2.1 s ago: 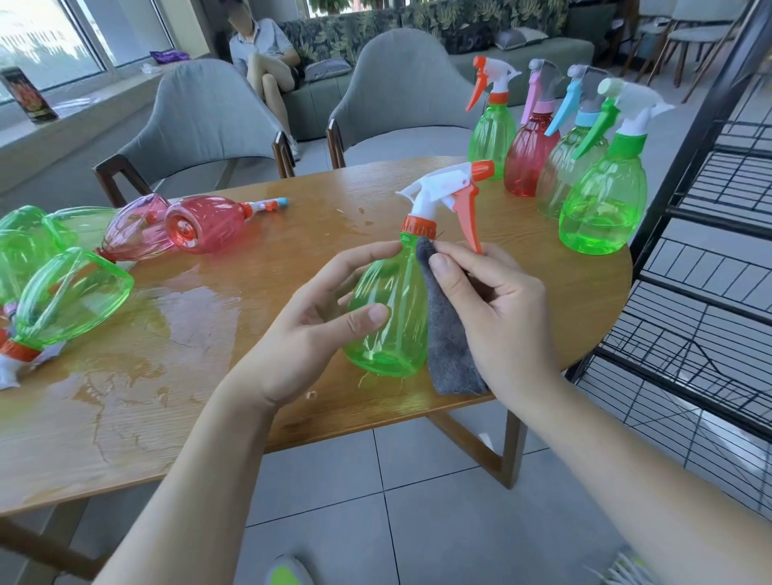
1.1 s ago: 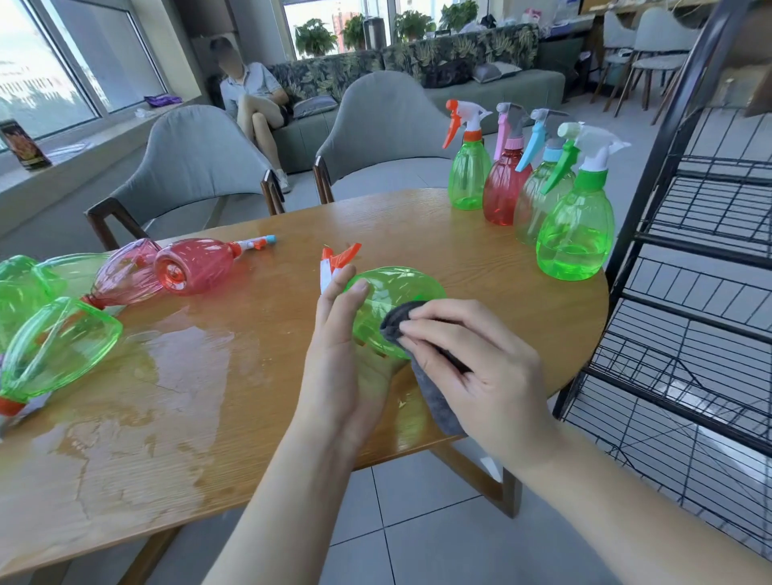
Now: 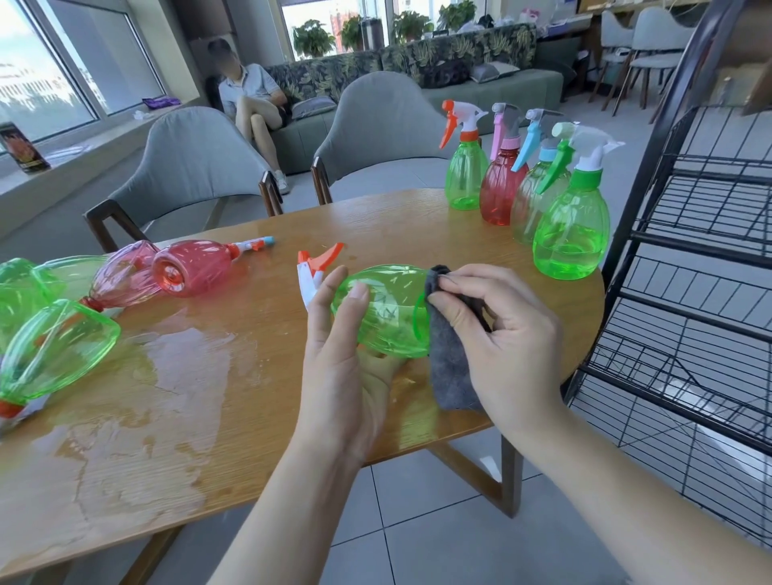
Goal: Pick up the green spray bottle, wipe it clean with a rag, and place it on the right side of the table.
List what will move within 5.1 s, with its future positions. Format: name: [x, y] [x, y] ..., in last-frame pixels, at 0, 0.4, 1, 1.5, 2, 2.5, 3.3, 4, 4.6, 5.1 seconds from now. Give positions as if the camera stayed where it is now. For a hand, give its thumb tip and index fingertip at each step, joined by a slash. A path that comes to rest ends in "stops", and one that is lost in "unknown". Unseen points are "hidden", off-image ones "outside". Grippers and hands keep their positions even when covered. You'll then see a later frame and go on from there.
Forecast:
green spray bottle with orange trigger: [374, 308] [365, 299] [407, 303] [426, 310] [419, 306] [403, 310] [414, 312] [426, 322] [403, 302] [424, 317]
dark gray rag: [451, 344] [481, 308] [478, 267] [471, 279] [484, 321] [487, 324] [474, 312] [501, 303] [490, 311] [477, 334]
left hand: [371, 294]/[361, 270] [401, 301]/[330, 238] [425, 358]/[404, 283] [441, 367]/[430, 288] [433, 360]/[414, 284] [421, 356]/[397, 286] [439, 358]/[412, 288] [421, 387]/[433, 301] [418, 362]/[390, 269] [441, 376]/[417, 283]
right hand: [443, 296]/[445, 284] [477, 266]/[483, 250] [482, 216]/[484, 204] [462, 230]/[459, 220] [483, 272]/[482, 265] [486, 273]/[485, 266] [482, 276]/[475, 246] [508, 248]/[484, 238] [506, 257]/[479, 248] [474, 272]/[454, 281]

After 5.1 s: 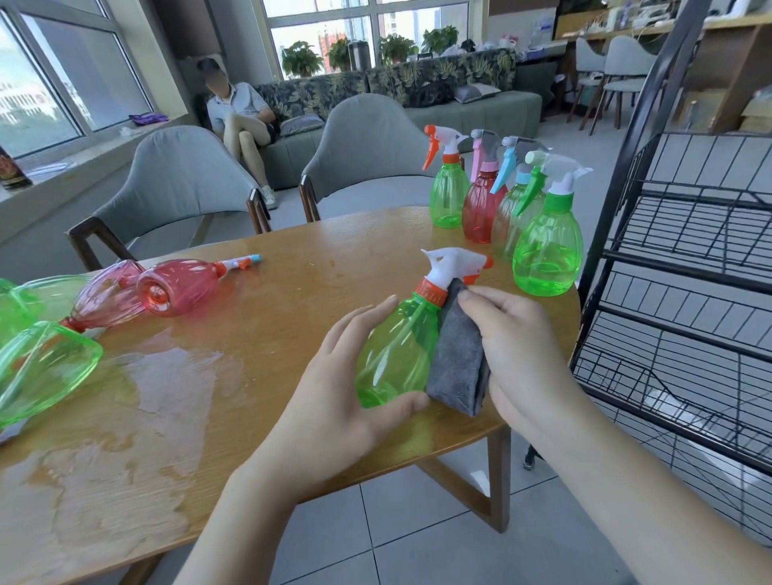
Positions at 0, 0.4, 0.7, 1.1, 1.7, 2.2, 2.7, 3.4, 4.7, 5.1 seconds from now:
dark gray rag: [458, 352] [457, 353] [461, 350] [451, 333] [447, 343] [442, 343] [444, 345] [448, 369] [453, 294] [458, 296]
left hand: [424, 394]/[400, 303] [437, 397]/[408, 305] [454, 392]/[403, 305] [440, 383]/[388, 309] [433, 383]/[397, 296] [422, 380]/[390, 306] [436, 378]/[401, 301] [418, 374]/[386, 303] [438, 379]/[406, 304] [445, 384]/[414, 304]
right hand: [455, 291]/[436, 301] [420, 283]/[425, 299] [427, 286]/[426, 300] [420, 286]/[437, 325] [439, 275]/[427, 294] [437, 295]/[438, 274] [418, 293]/[407, 282] [438, 312]/[425, 298] [451, 249]/[456, 220] [453, 254]/[455, 241]

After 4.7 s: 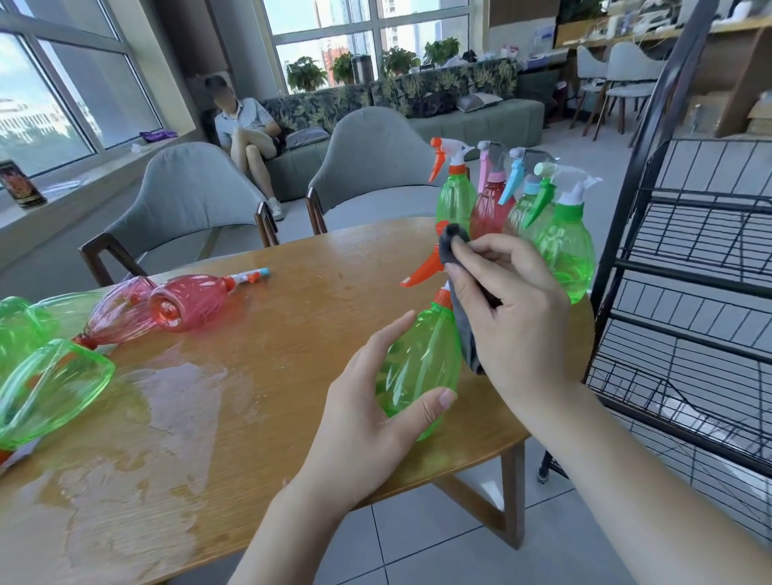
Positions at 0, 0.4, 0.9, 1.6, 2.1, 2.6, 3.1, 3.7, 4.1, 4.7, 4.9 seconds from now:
green spray bottle with orange trigger: [426, 346] [432, 348] [432, 350] [433, 350] [430, 351] [428, 353] [428, 352] [426, 238] [427, 213] stops
dark gray rag: [464, 308] [470, 310] [470, 311] [479, 309] [479, 317] [483, 328] [481, 361] [488, 352] [492, 336] [464, 350] [401, 366]
left hand: [452, 396]/[417, 319] [459, 400]/[425, 319] [461, 403]/[429, 319] [459, 408]/[426, 323] [452, 406]/[421, 323] [450, 406]/[419, 323] [448, 388]/[406, 313] [444, 269]/[399, 238] [443, 237]/[404, 210] [392, 272]/[359, 237] [303, 296]/[279, 260]
right hand: [462, 262]/[466, 234] [464, 268]/[466, 254] [452, 280]/[454, 270] [480, 263]/[484, 250] [487, 270]/[486, 260] [490, 279]/[488, 272] [487, 307]/[483, 302] [489, 300]/[486, 298] [491, 287]/[489, 284] [447, 300]/[446, 298] [383, 312]/[381, 310]

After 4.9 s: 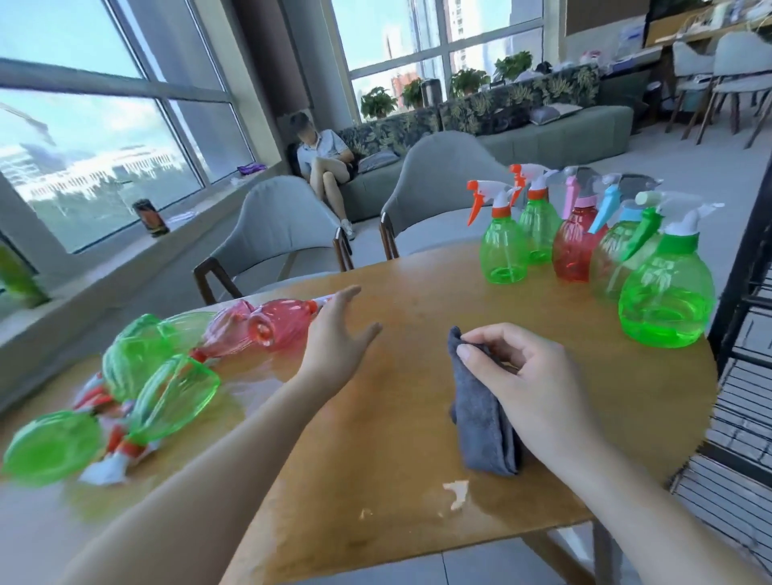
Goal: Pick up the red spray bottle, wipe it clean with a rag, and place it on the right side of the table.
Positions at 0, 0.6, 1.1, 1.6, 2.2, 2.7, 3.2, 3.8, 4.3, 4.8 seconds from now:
dark gray rag: [482, 408] [393, 411] [433, 422] [579, 417] [545, 422] [518, 469] [519, 474] [510, 467] stops
red spray bottle with blue nozzle: [287, 321] [284, 320] [344, 359] [471, 398] [478, 397] [454, 396] [455, 391] [457, 393] [456, 396] [453, 398]
left hand: [379, 325]/[357, 289] [300, 323]/[290, 292] [363, 376]/[362, 319] [498, 430]/[463, 352] [488, 461]/[475, 370] [466, 441]/[443, 358] [441, 404]/[442, 355] [444, 404]/[449, 357] [439, 409]/[458, 368] [439, 403]/[459, 366]
right hand: [462, 350]/[462, 348] [376, 355]/[376, 354] [413, 362]/[413, 362] [562, 345]/[565, 342] [528, 368]/[521, 354] [482, 429]/[477, 411] [479, 436]/[474, 420] [479, 422]/[474, 407] [492, 408]/[483, 389] [488, 416]/[478, 398]

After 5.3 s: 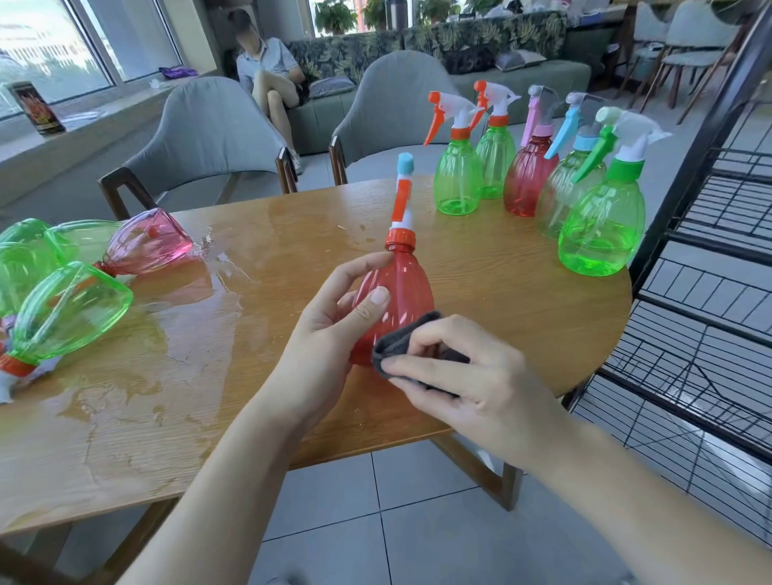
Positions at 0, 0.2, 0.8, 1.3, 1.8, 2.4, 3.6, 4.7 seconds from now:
dark gray rag: [422, 356] [423, 350] [453, 346] [450, 360] [443, 376] [429, 376] [443, 371] [432, 377]
red spray bottle with blue nozzle: [396, 287] [388, 287] [398, 303] [397, 302] [390, 297] stops
left hand: [390, 289]/[392, 260] [374, 291]/[385, 260] [386, 309]/[396, 272] [384, 305]/[400, 275] [384, 297]/[394, 267] [372, 289]/[383, 262] [372, 302]/[395, 271] [377, 307]/[383, 268]
right hand: [405, 360]/[397, 351] [411, 356]/[403, 344] [438, 294]/[434, 271] [432, 314]/[431, 291] [421, 336]/[419, 313] [411, 357]/[402, 340] [430, 322]/[423, 302] [414, 340]/[409, 319]

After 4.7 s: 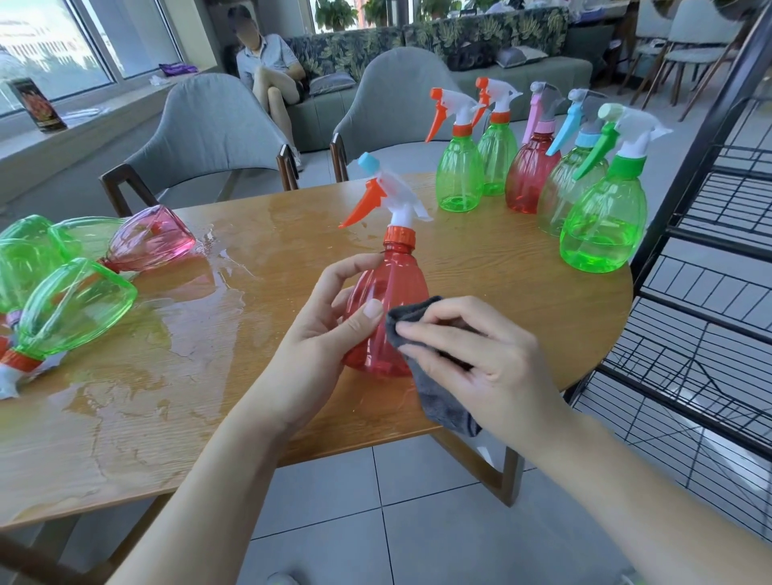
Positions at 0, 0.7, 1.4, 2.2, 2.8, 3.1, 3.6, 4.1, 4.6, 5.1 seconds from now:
dark gray rag: [434, 372] [449, 352] [458, 374] [469, 363] [465, 372] [448, 377] [455, 374] [447, 369] [431, 368] [448, 361]
red spray bottle with blue nozzle: [390, 293] [398, 301] [413, 286] [414, 295] [416, 293] [411, 285] [407, 292] [400, 292] [398, 288] [404, 296]
left hand: [380, 303]/[385, 264] [387, 311]/[401, 272] [404, 290]/[409, 255] [404, 303]/[415, 267] [405, 299]/[416, 264] [405, 288]/[407, 256] [394, 301]/[400, 264] [386, 297]/[405, 270] [391, 290]/[396, 263] [397, 307]/[399, 271]
right hand: [416, 336]/[411, 315] [437, 300]/[433, 277] [444, 349]/[439, 326] [452, 308]/[447, 288] [446, 319]/[440, 297] [424, 348]/[416, 335] [433, 331]/[430, 310] [435, 317]/[431, 293] [412, 359]/[402, 336] [433, 308]/[429, 288]

